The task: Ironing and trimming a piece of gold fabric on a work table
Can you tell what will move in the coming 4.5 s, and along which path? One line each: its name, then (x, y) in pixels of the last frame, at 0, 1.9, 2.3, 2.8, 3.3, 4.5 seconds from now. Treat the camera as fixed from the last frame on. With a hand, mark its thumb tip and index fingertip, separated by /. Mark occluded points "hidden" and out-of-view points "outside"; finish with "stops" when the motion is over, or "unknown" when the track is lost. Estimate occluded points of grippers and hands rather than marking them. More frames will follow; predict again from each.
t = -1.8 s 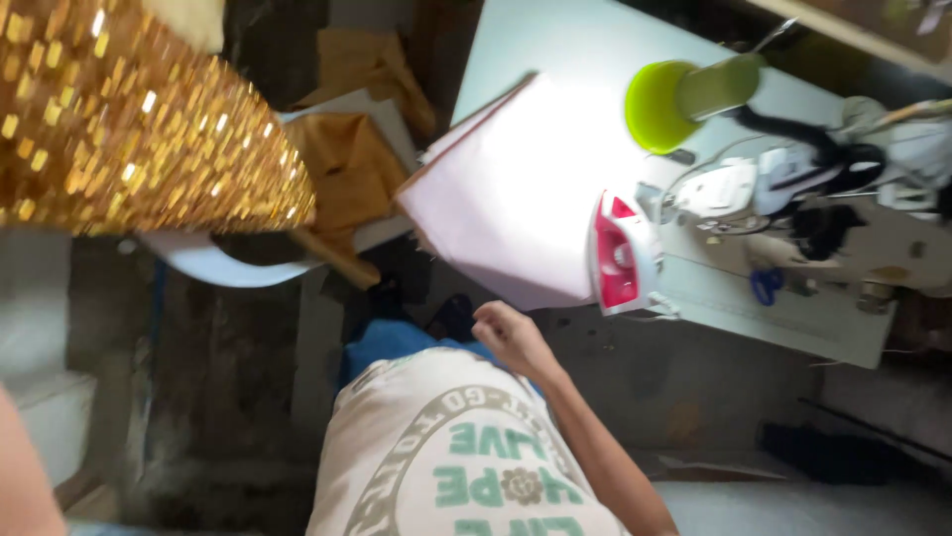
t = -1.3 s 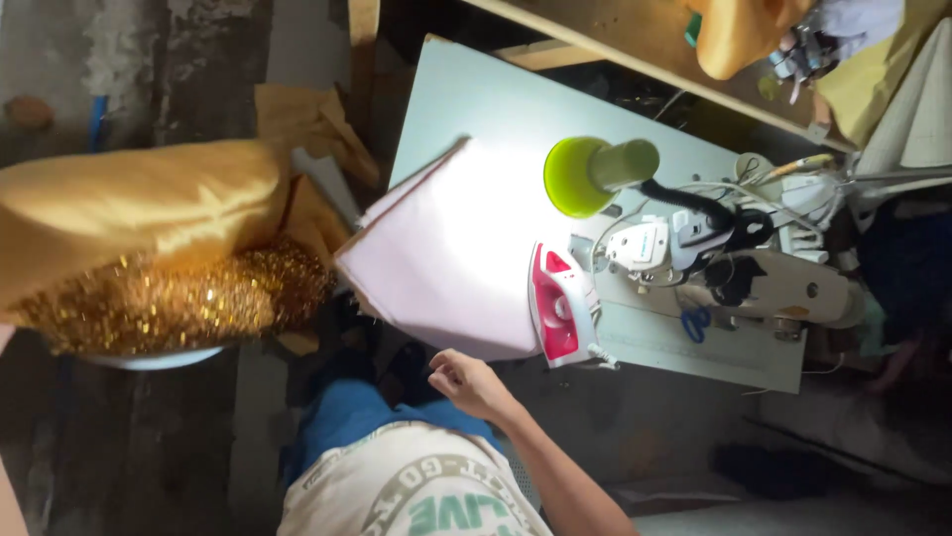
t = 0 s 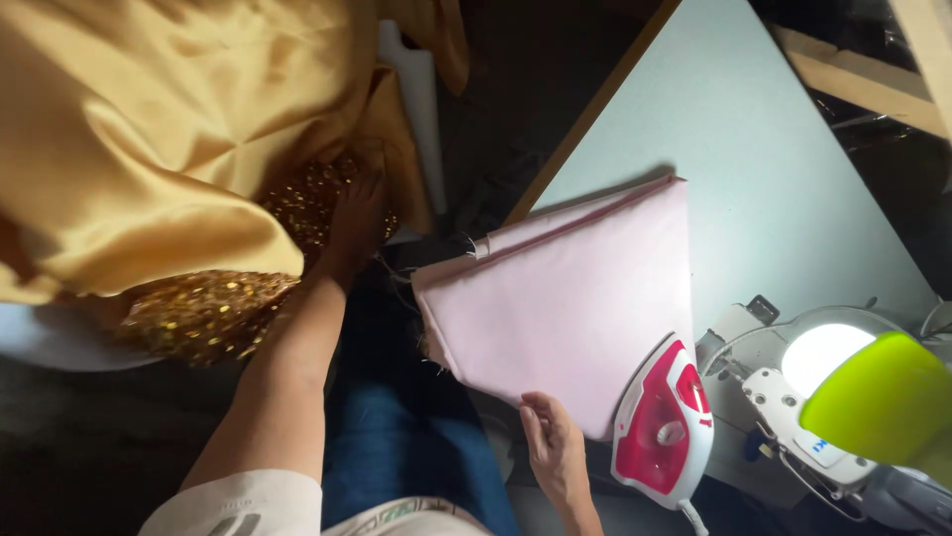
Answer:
long gold satin piece: hidden outside (537, 304) (547, 316) (623, 367) (622, 371)
gold satin piece: hidden (610, 243) (557, 146) (537, 167) (650, 232) (625, 189)
blue-handled scissors: (758, 440) (758, 440) (758, 440) (758, 440) (720, 436) (663, 485)
left hand: (392, 220)/(385, 169) (591, 336)/(639, 298) (585, 201)/(572, 208) (561, 164)/(535, 154) (681, 254)/(657, 231) (674, 231)/(656, 213)
right hand: (526, 411)/(524, 402) outside outside/(689, 526) (765, 465)/(767, 452) (727, 431)/(733, 436) (690, 488)/(679, 516)

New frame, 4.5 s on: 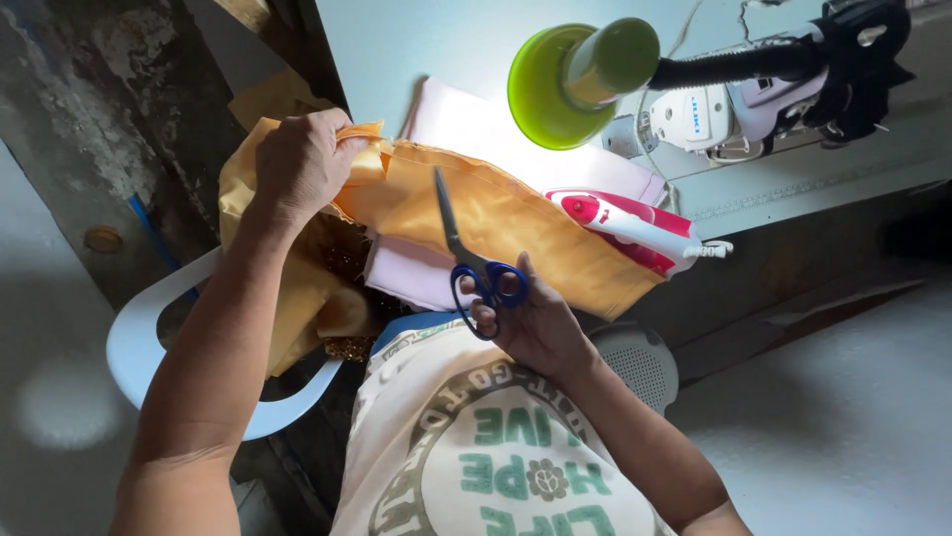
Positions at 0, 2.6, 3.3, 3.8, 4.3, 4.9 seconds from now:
long gold satin piece: (498, 220) (464, 185) (461, 211) (452, 223) (460, 223) (422, 234)
blue-handled scissors: (473, 268) (757, 181) (749, 180) stops
left hand: (362, 141)/(353, 141) outside (500, 206)/(505, 174) (291, 103)/(282, 83) (373, 152)/(356, 170) (297, 162)/(263, 182)
right hand: (525, 255)/(489, 277) (761, 193)/(753, 187) (634, 300)/(642, 301) (624, 290)/(625, 297) (609, 279)/(606, 288) (590, 294)/(591, 289)

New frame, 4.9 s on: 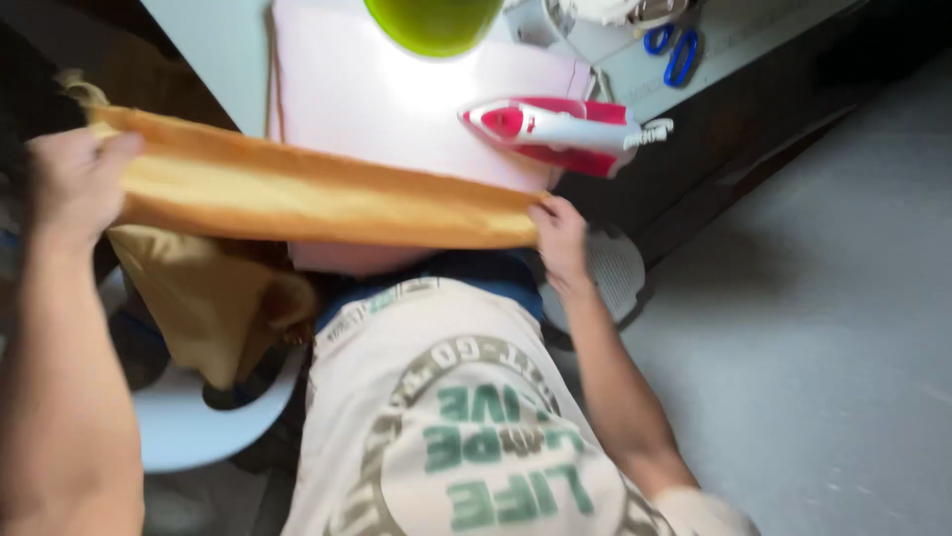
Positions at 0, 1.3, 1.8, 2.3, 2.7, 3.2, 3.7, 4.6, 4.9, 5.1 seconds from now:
long gold satin piece: (320, 194) (291, 152) (290, 144) (230, 129) (237, 118) (267, 97) (258, 125) (270, 101) (259, 85) (261, 83)
pink and white iron: (553, 131) (394, 137) (534, 151) (555, 66) stops
left hand: (134, 140)/(99, 178) (145, 72)/(125, 94) (108, 52)/(92, 96) (21, 54)/(32, 63) outside/(5, 29) outside/(58, 60) (47, 78)/(64, 98) (480, 223)/(488, 195) (464, 219)/(469, 163) (467, 218)/(472, 159)
right hand: (530, 208)/(531, 202) (338, 152)/(331, 101) (500, 133)/(513, 98) (461, 153)/(462, 112) (479, 139)/(489, 145) (507, 161)/(510, 160) (493, 190)/(484, 178) (502, 141)/(498, 142) (491, 133)/(486, 144) (491, 130)/(484, 112)

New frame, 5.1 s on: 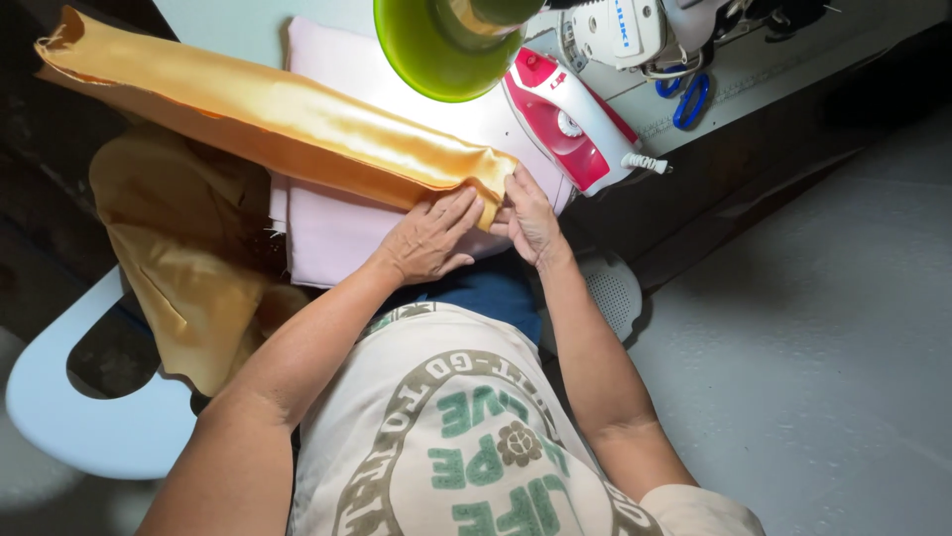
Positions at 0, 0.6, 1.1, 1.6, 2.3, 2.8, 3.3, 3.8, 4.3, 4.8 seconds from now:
long gold satin piece: (286, 124) (284, 123) (283, 120) (285, 125) (296, 128) (283, 124) (343, 139) (374, 156) (362, 151) (361, 150)
pink and white iron: (568, 122) (568, 122) (568, 122) (568, 122) (568, 122) (568, 122) (563, 121) (580, 251) (556, 240) (520, 213)
left hand: (475, 259)/(484, 203) (474, 259)/(485, 203) (472, 260)/(481, 211) (485, 249)/(481, 198) (464, 239)/(459, 190) (468, 259)/(476, 195) (481, 267)/(488, 194) (481, 260)/(484, 194) (472, 232)/(456, 179) (447, 217)/(416, 168)
right hand: (504, 175)/(498, 156) (488, 199)/(492, 188) (496, 186)/(497, 184) (491, 206)/(485, 190) (461, 236)/(478, 196) (467, 245)/(480, 197) (560, 153)/(589, 94) (580, 239)/(564, 205) (542, 239)/(530, 207) (502, 218)/(495, 181)

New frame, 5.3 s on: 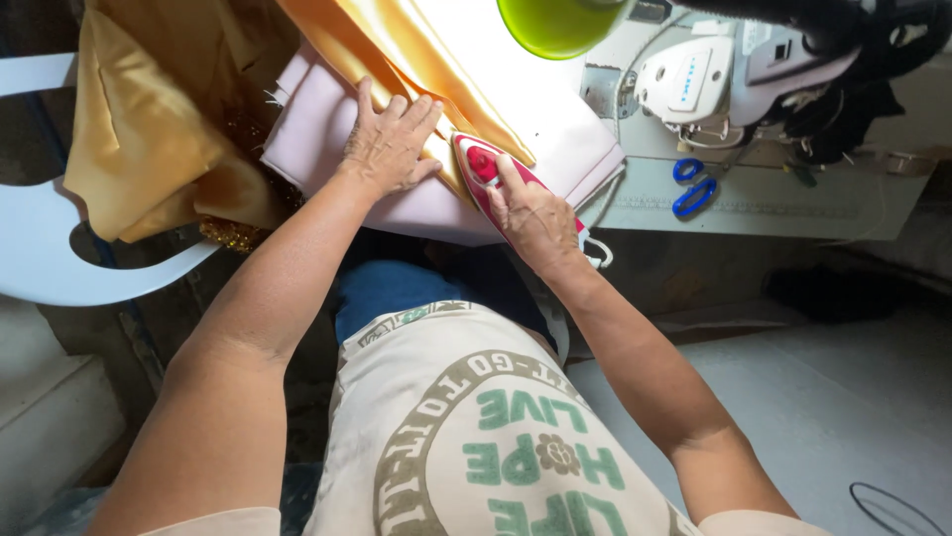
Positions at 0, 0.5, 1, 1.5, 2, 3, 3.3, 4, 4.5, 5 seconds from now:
long gold satin piece: (399, 63) (392, 49) (380, 41) outside (369, 30) (370, 32) (373, 35) (391, 72) (395, 59) (381, 47)
pink and white iron: (510, 194) (506, 184) (485, 153) (475, 147) (476, 147) (476, 150) (473, 142) (531, 219) (504, 176) (485, 153)
left hand: (443, 166)/(439, 98) (433, 153)/(421, 84) (416, 128)/(407, 72) (402, 115)/(407, 77) (383, 87)/(392, 74) (387, 98)/(400, 85) (395, 116)/(403, 81) (434, 155)/(448, 129) (426, 170)/(424, 93) (426, 164)/(411, 82)
right hand: (488, 193)/(503, 156) (485, 187)/(497, 148) (457, 152)/(471, 115) (445, 129)/(457, 90) (438, 124)/(447, 99) (445, 144)/(460, 110) (440, 137)/(457, 101) (517, 209)/(522, 175) (479, 173)/(494, 135) (453, 148)/(468, 111)

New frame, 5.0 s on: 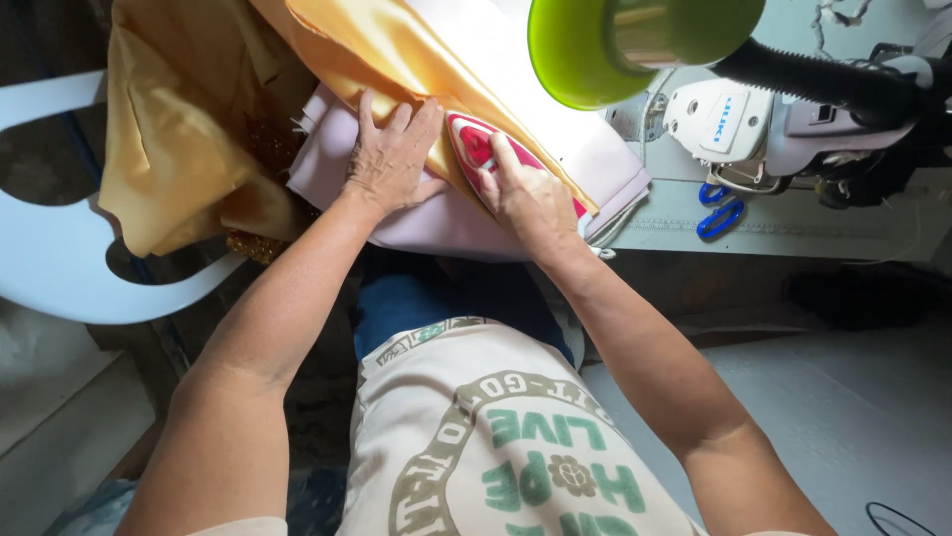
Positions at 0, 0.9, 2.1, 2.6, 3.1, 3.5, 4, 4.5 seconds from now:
long gold satin piece: (409, 71) (388, 58) (399, 77) (422, 88) (412, 80) (412, 72) (424, 84) (436, 104)
pink and white iron: (512, 176) (498, 167) (520, 192) (579, 251) (543, 209) (523, 188) (562, 232) (601, 287)
left hand: (452, 186)/(439, 106) (433, 163)/(415, 112) (458, 122)/(422, 112) (484, 146)/(420, 94) (463, 130)/(421, 98) (439, 133)/(423, 99) (456, 130)/(422, 94) (448, 131)/(356, 118)
right hand: (481, 175)/(496, 138) (467, 165)/(480, 130) (492, 186)/(508, 148) (554, 248)/(568, 213) (520, 211)/(535, 177) (496, 188)/(510, 150) (539, 226)/(555, 190) (587, 280)/(598, 245)

